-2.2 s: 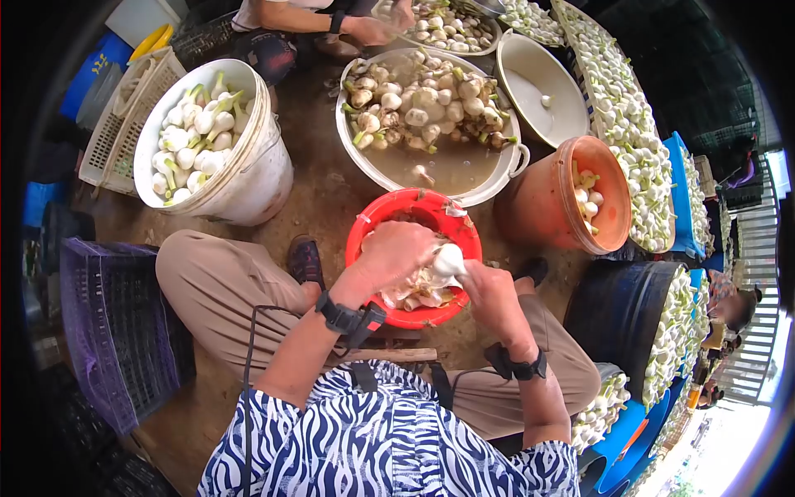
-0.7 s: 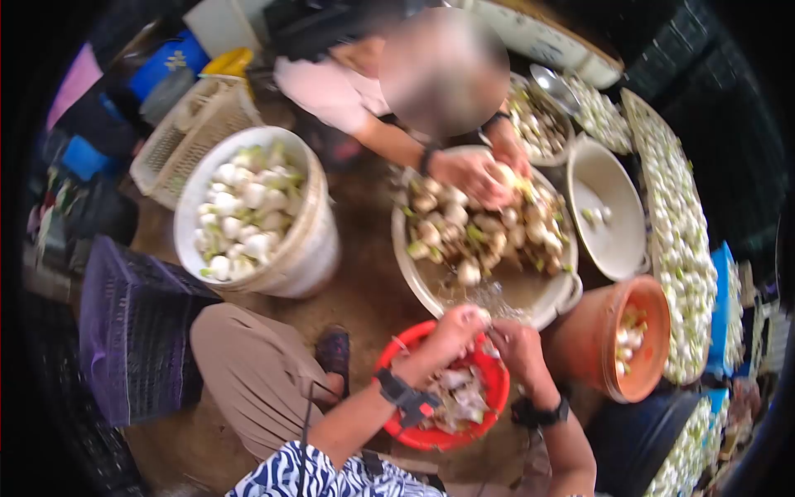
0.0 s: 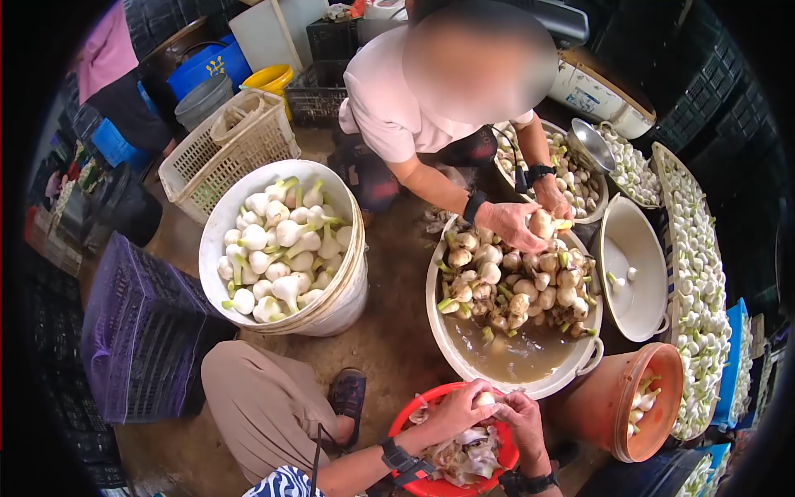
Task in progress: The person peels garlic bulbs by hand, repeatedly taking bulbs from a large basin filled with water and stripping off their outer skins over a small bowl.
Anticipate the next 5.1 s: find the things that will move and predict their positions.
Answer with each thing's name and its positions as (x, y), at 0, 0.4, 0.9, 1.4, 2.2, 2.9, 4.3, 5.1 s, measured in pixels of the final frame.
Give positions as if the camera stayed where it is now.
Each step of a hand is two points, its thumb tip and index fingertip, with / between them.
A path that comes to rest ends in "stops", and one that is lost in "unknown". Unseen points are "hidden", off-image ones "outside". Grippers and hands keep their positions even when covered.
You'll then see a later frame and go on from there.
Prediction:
garlic bulb with green stem: (484, 400) (489, 406) (490, 384) (515, 432) hidden hidden hidden hidden
garlic bulb with green stem: hidden (502, 343) (502, 343) (502, 343) (499, 343) (512, 401) (483, 436) (463, 443)
left hand: (490, 405)/(493, 388) (491, 405)/(496, 402) (471, 379)/(486, 371) (507, 427)/(513, 407) (471, 441)/(493, 428) (509, 407)/(514, 387) (478, 456)/(488, 430) (465, 456)/(476, 439)
right hand: (498, 403)/(496, 399) (504, 403)/(506, 403) (482, 446)/(484, 429) (527, 423)/(523, 418) (498, 357)/(490, 341) (537, 402)/(532, 390) (515, 440)/(517, 443) (497, 455)/(497, 448)

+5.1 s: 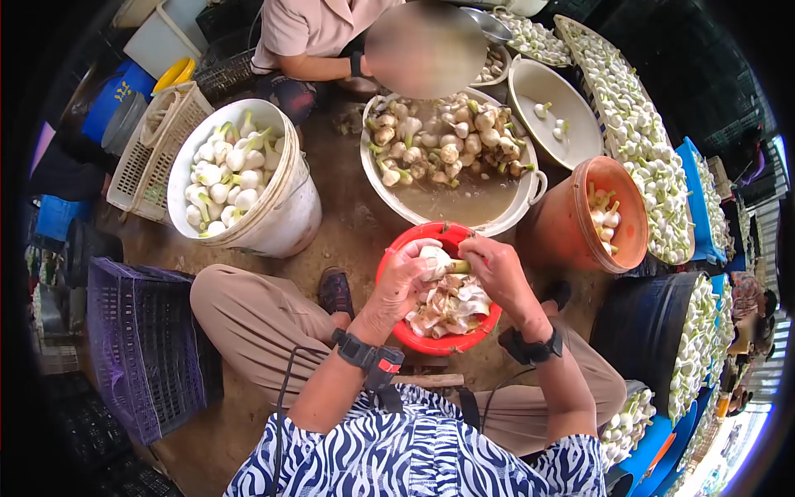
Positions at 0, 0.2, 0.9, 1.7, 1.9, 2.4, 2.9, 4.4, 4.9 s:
garlic bulb with green stem: hidden hidden hidden hidden hidden hidden hidden (461, 243) (448, 256)
left hand: (432, 253)/(439, 243) (434, 257)/(442, 240) (444, 272)/(445, 240) (406, 240)/(433, 246) (421, 246)/(440, 248) (432, 256)/(446, 236) (379, 198)/(377, 175) (465, 241)/(458, 223) (442, 253)/(445, 229)
right hand: (465, 254)/(463, 247) (454, 268)/(457, 263) (455, 266)/(451, 260) (487, 280)/(487, 271) (464, 271)/(469, 254) (477, 264)/(473, 254) (468, 196)/(459, 189) (484, 244)/(480, 235) (497, 238)/(497, 245)

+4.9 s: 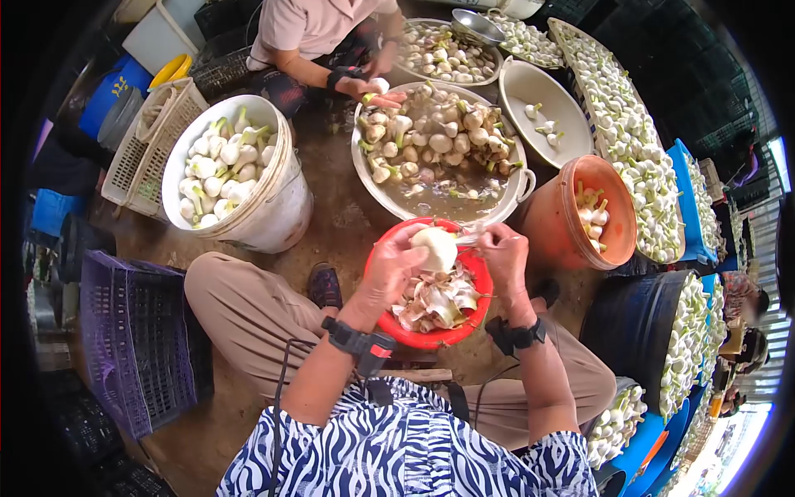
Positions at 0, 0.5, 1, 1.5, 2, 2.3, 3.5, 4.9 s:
garlic bulb with green stem: (435, 248) (418, 258) (431, 266) (423, 260) (426, 253) (444, 258) (461, 275) hidden
left hand: (428, 244)/(432, 222) (415, 244)/(425, 241) (428, 268)/(439, 246) (424, 256)/(434, 242) (410, 234)/(430, 238) (435, 257)/(437, 237) (449, 275)/(451, 255) (443, 228)/(445, 217)
right hand: (484, 231)/(484, 239) (440, 261)/(436, 252) (458, 252)/(456, 250) (453, 250)/(447, 250) (452, 277)/(458, 247) (457, 246)/(457, 245) (482, 278)/(477, 264) (461, 211)/(465, 207)

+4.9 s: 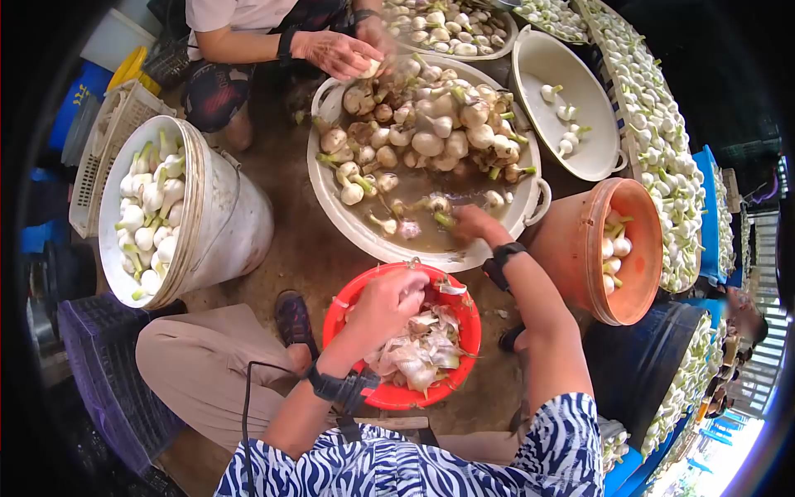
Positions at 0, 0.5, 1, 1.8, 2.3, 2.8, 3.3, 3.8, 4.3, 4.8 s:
garlic bulb with green stem: (455, 222) (431, 296) (406, 355) (373, 381) (378, 380) (402, 360) (406, 359) (400, 379) (405, 363) (443, 374)
left hand: (417, 297)/(422, 278) (427, 298)/(435, 266) (399, 368)/(410, 331) (374, 364)/(386, 357) (383, 379)/(391, 366) (404, 385)/(398, 343) (403, 384)/(413, 350) (394, 399)/(421, 371) (381, 351)/(405, 338) (422, 377)/(415, 373)
right hand: (453, 227)/(458, 221) (467, 287)/(463, 278) (447, 339)/(450, 344) (400, 396)/(404, 398) (407, 387)/(411, 385) (431, 341)/(429, 336) (434, 332)/(430, 335) (477, 341)/(460, 343) (420, 395)/(437, 368) (476, 367)/(466, 366)

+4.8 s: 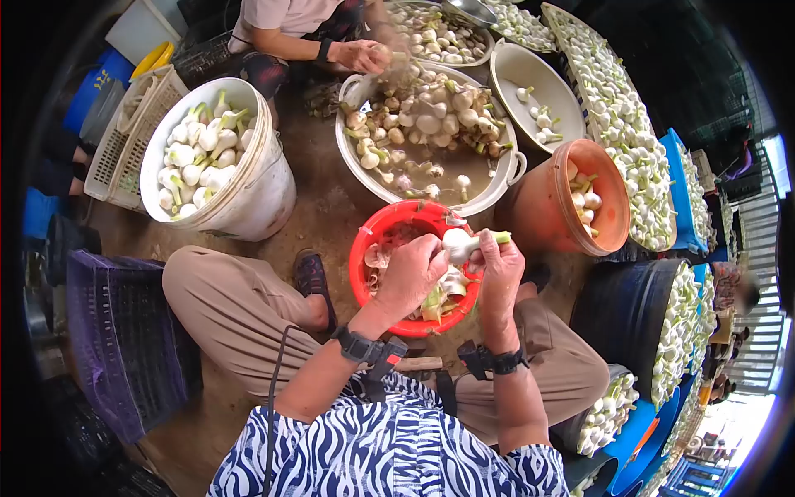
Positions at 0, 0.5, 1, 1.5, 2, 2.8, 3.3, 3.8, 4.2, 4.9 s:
garlic bulb with green stem: (461, 245) (429, 199) hidden hidden hidden hidden hidden hidden hidden hidden
garlic bulb with green stem: hidden hidden hidden (451, 180) (436, 219) (405, 253) (416, 251) (408, 254) (430, 267) (436, 262)
left hand: (445, 251)/(438, 251) (409, 232)/(414, 224) (426, 250)/(432, 231) (432, 184)/(427, 164) (436, 214)/(436, 197) (408, 237)/(415, 236) (427, 260)/(425, 242) (396, 231)/(416, 238) (414, 270)/(421, 235) (425, 259)/(425, 239)
right hand: (485, 229)/(477, 237) (452, 173)/(443, 180) (438, 177)/(432, 165) (452, 166)/(449, 184) (458, 218)/(458, 224) (430, 257)/(430, 248) (438, 247)/(434, 246) (418, 275)/(428, 235) (446, 248)/(447, 254) (453, 257)/(457, 257)

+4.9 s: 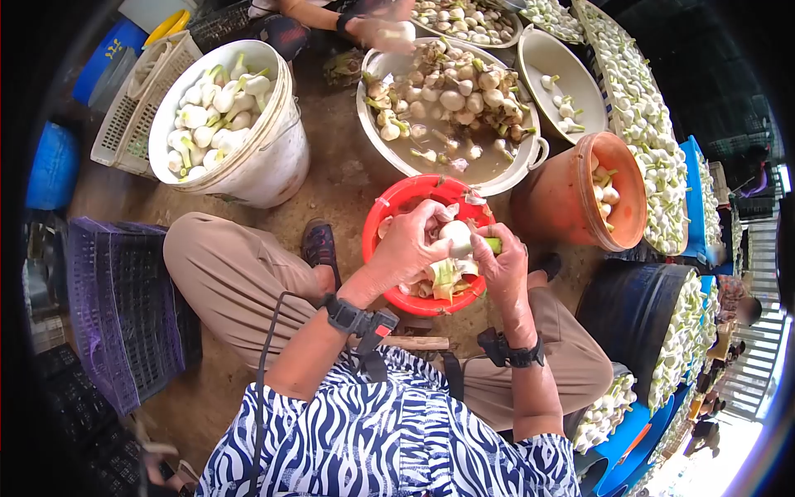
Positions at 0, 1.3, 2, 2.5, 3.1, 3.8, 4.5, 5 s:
garlic bulb with green stem: hidden hidden (477, 159) (461, 195) (433, 222) (440, 229) (441, 228) hidden
left hand: (446, 235)/(446, 214) (465, 241)/(459, 237) (477, 151)/(476, 144) (467, 193)/(462, 176) (429, 206)/(447, 205) (451, 232)/(456, 214) (431, 213)/(448, 212) (449, 222)/(458, 206)
right hand: (475, 235)/(478, 236) (578, 155)/(575, 146) (491, 147)/(479, 163) (485, 194)/(483, 199) (457, 226)/(455, 214) (464, 223)/(460, 225) (456, 249)/(466, 210) (519, 149)/(513, 132)

